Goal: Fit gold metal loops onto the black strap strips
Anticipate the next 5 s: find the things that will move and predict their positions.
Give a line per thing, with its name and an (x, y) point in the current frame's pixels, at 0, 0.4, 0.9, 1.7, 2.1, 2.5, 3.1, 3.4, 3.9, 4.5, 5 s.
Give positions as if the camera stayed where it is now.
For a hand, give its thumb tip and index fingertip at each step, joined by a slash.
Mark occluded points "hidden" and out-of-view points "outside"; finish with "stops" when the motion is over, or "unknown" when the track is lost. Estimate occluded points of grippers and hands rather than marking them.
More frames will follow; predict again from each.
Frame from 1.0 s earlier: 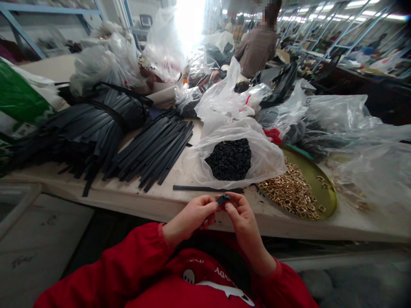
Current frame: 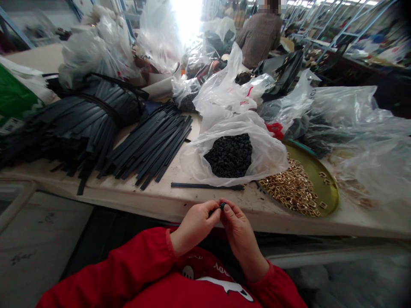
black strap strip: (222, 207) (221, 214) (214, 230) (218, 242) (223, 253) (225, 257) (221, 252) (221, 254) (216, 208) (218, 191) (216, 190)
black strap strip: hidden hidden hidden hidden hidden hidden hidden hidden hidden (171, 158) (203, 187)
small black keeper loop: (223, 206) (227, 209) (222, 218) (213, 233) (216, 240) (216, 242) (218, 249) (226, 233) (237, 213) (246, 195) hidden
gold metal loop: hidden (218, 216) (220, 223) (227, 229) (229, 237) (232, 243) (233, 247) hidden hidden hidden hidden
left hand: (221, 210)/(225, 214) (216, 217)/(221, 207) (215, 224)/(211, 218) (214, 237)/(217, 231) (217, 244)/(220, 241) (216, 242)/(217, 241) (217, 252)/(215, 250) (217, 255)/(215, 254) (190, 203)/(190, 203) (169, 159)/(163, 159) (172, 198)/(183, 184)
right hand: (225, 206)/(223, 202) (226, 213)/(222, 211) (219, 230)/(220, 224) (217, 229)/(219, 228) (220, 239)/(220, 237) (222, 246)/(221, 241) (223, 252)/(221, 249) (222, 259)/(214, 241) (242, 208)/(240, 208) (251, 192)/(257, 184) (255, 205)/(246, 191)

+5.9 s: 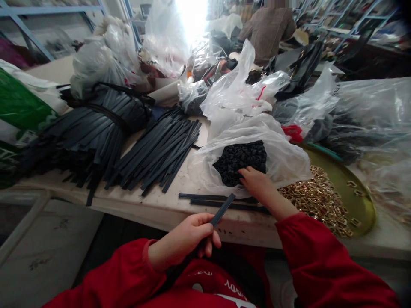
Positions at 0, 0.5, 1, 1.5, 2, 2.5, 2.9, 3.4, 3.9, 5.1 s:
black strap strip: (208, 228) (212, 213) (218, 216) (214, 224) (218, 218) (217, 219) (222, 226) (223, 226) (211, 217) (214, 256)
small black keeper loop: hidden hidden (247, 209) (244, 214) (229, 221) (228, 223) hidden hidden hidden (232, 261)
left hand: (217, 228)/(221, 226) (216, 209)/(222, 219) (213, 221)/(217, 220) (215, 229)/(223, 227) (223, 222)/(223, 226) (224, 222)/(221, 228) (223, 228)/(220, 232) (229, 228)/(225, 231) (223, 222)/(222, 228) (221, 264)/(217, 272)
right hand: (241, 178)/(238, 172) (246, 178)/(238, 177) (248, 209)/(243, 198) (245, 218)/(247, 213) (229, 224)/(229, 224) (231, 226)/(230, 228) (229, 228)/(226, 228) (228, 225)/(226, 225) (231, 235)/(224, 232) (235, 263)/(236, 254)

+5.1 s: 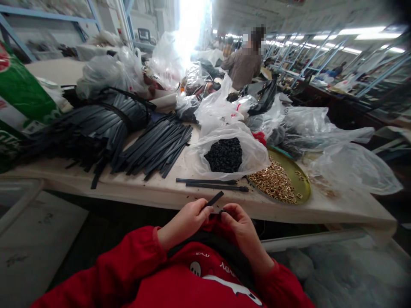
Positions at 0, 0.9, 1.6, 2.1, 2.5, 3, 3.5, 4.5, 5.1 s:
black strap strip: (207, 205) (210, 192) (208, 193) (209, 192) (210, 197) (209, 194) (210, 195) (216, 193) (216, 199)
small black keeper loop: (219, 215) (218, 195) (216, 197) (220, 200) (219, 205) (220, 199) (220, 199) (225, 188) (222, 192)
left hand: (212, 208)/(210, 216) (214, 193)/(211, 197) (215, 197)/(214, 201) (219, 198)/(216, 204) (216, 202)/(216, 206) (219, 196)/(216, 201) (218, 201)/(216, 203) (220, 197)/(223, 211) (219, 204)/(219, 218)
right hand: (221, 214)/(222, 211) (219, 195)/(220, 197) (217, 198)/(220, 203) (218, 205)/(214, 199) (216, 210)/(214, 203) (218, 203)/(216, 195) (221, 203)/(217, 198) (227, 186)/(229, 190) (223, 193)/(222, 190)

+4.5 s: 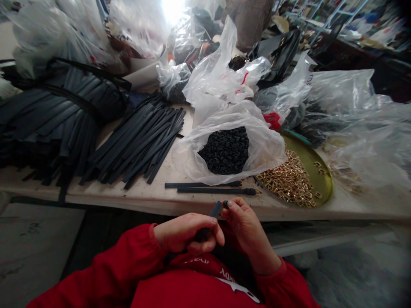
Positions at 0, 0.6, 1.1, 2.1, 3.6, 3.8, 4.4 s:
black strap strip: (213, 216) (213, 219) (215, 215) (222, 234) (217, 198) (216, 200) (226, 208)
small black keeper loop: (225, 204) (222, 208) (217, 214) (224, 234) hidden hidden hidden
left hand: (218, 222)/(223, 245) (216, 229)/(217, 247) (219, 217)/(217, 231) (224, 241)/(220, 256) (215, 206)/(215, 214) (215, 203)/(215, 212) (225, 212)/(223, 222)
right hand: (228, 203)/(231, 205) (222, 212)/(222, 203) (218, 216)/(216, 209) (223, 238)/(221, 233) (241, 204)/(237, 193) (279, 175)/(277, 175) (275, 171)/(272, 170)

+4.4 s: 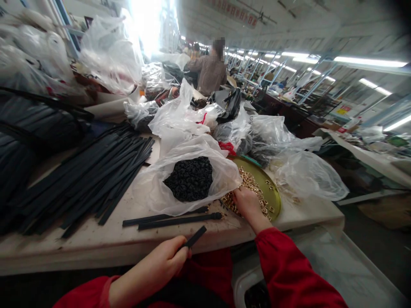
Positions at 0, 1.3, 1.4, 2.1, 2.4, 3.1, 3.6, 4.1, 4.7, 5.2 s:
black strap strip: (190, 242) (178, 243) (179, 244) (180, 254) (180, 258) (174, 240) (179, 250) (175, 257) (182, 251) (183, 257)
gold metal loop: hidden (189, 230) (189, 231) (191, 240) (192, 240) (189, 254) (189, 238) (187, 245) (178, 252) (179, 261)
left hand: (189, 248)/(188, 260) (176, 248)/(175, 262) (177, 249)/(176, 263) (176, 262)/(174, 282) (177, 264)/(177, 284) (181, 243)/(183, 248) (176, 256)/(175, 269) (172, 264)/(169, 283) (179, 260)/(177, 269) (181, 266)/(175, 276)
right hand: (236, 194)/(235, 194) (192, 231)/(190, 226) (195, 232)/(192, 229) (196, 243)/(196, 236) (197, 241)/(197, 240) (181, 253)/(185, 243) (194, 238)/(194, 236) (189, 244)/(192, 239) (182, 254)/(183, 255) (187, 254)/(184, 258)

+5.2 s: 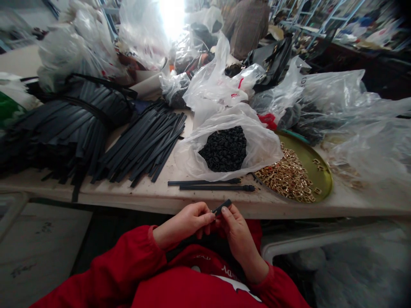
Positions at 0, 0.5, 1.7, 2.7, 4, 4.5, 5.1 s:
black strap strip: (218, 210) (216, 209) (219, 209) (216, 211) (215, 187) (217, 194) (215, 197)
left hand: (217, 215)/(211, 222) (213, 215)/(211, 215) (216, 213)/(213, 219) (213, 215)/(209, 221) (214, 190)/(211, 198) (215, 195)/(212, 205) (212, 199)/(209, 207)
right hand: (221, 208)/(218, 212) (218, 207)/(215, 212) (217, 209)/(219, 214) (215, 212)/(219, 216) (226, 187)/(221, 182) (225, 197)/(219, 189) (221, 195)/(221, 188)

